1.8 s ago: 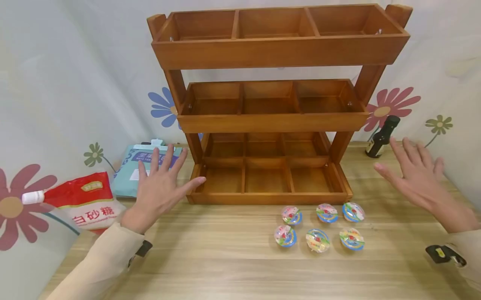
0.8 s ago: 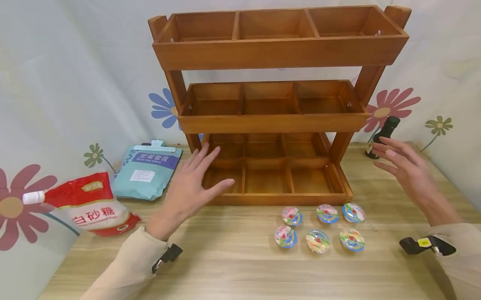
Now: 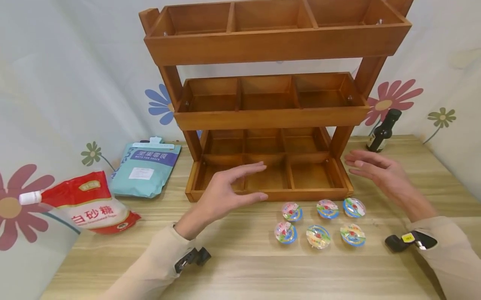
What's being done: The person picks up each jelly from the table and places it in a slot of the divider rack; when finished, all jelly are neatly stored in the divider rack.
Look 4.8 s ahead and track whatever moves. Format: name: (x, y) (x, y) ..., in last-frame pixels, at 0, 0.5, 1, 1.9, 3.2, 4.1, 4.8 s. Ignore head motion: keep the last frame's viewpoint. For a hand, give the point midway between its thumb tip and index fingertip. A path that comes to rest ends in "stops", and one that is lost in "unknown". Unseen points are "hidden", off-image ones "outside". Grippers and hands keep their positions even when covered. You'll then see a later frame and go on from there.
pink jelly cup: (286, 232) (286, 232) (286, 232) (286, 233) (288, 218) (308, 183) (316, 164)
left hand: (262, 182) (275, 196) (281, 217) (280, 229) (283, 219) (303, 184) (311, 164)
right hand: (346, 158) (338, 166) stops

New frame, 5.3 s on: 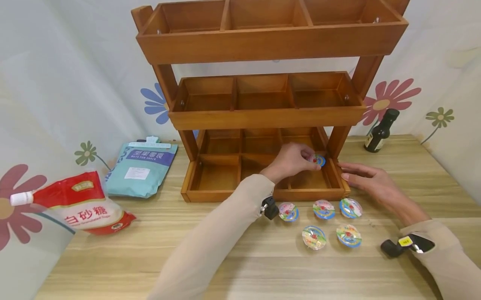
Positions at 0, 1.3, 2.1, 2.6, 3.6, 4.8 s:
left hand: (311, 162) (311, 166) (310, 164) (302, 182) (292, 206) (292, 211)

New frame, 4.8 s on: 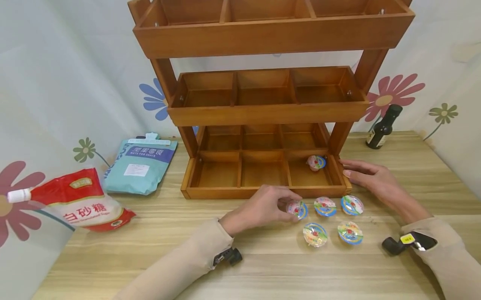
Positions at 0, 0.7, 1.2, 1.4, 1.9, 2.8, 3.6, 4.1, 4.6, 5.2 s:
pink jelly cup: (297, 209) (297, 210) (297, 210) (298, 208) (308, 196) (324, 172) (325, 173) (324, 175) stops
left hand: (293, 208) (293, 210) (293, 211) (294, 209) (303, 197) (320, 173) (321, 173) (320, 174) stops

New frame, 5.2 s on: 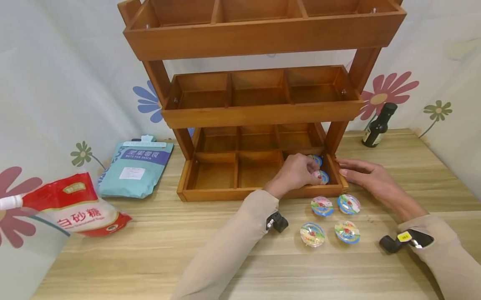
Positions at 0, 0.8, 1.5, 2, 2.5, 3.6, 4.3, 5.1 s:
yellow jelly cup: (312, 235) (312, 235) (312, 235) (312, 235) (312, 235) (313, 235) (312, 234) (301, 202)
left hand: (314, 176) (313, 176) (313, 172) (313, 187) (314, 212) (310, 235) (308, 235) (299, 204)

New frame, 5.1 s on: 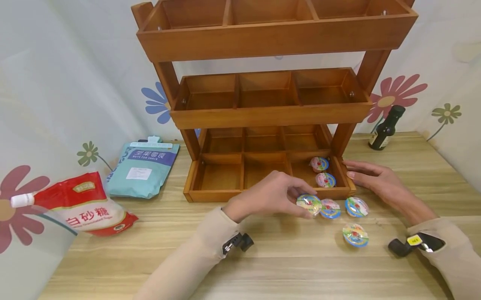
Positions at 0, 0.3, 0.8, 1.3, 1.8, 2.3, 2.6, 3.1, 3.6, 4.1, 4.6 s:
yellow jelly cup: (309, 204) (300, 185) (285, 165) (277, 163) (276, 164) stops
left hand: (307, 206) (296, 187) (283, 164) (276, 162) (275, 163) (273, 165) (273, 164) (272, 164) (282, 168) (306, 183) (325, 194)

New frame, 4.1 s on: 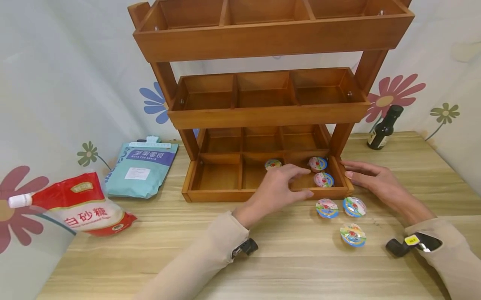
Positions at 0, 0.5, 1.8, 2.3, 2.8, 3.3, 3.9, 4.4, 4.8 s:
pink jelly cup: (327, 209) (327, 209) (327, 209) (328, 210) (327, 210) (321, 199) (297, 178) (284, 172) (279, 172)
left hand: (304, 183) (323, 194) (324, 207) (324, 210) (323, 210) (317, 199) (294, 179) (282, 172) (277, 171)

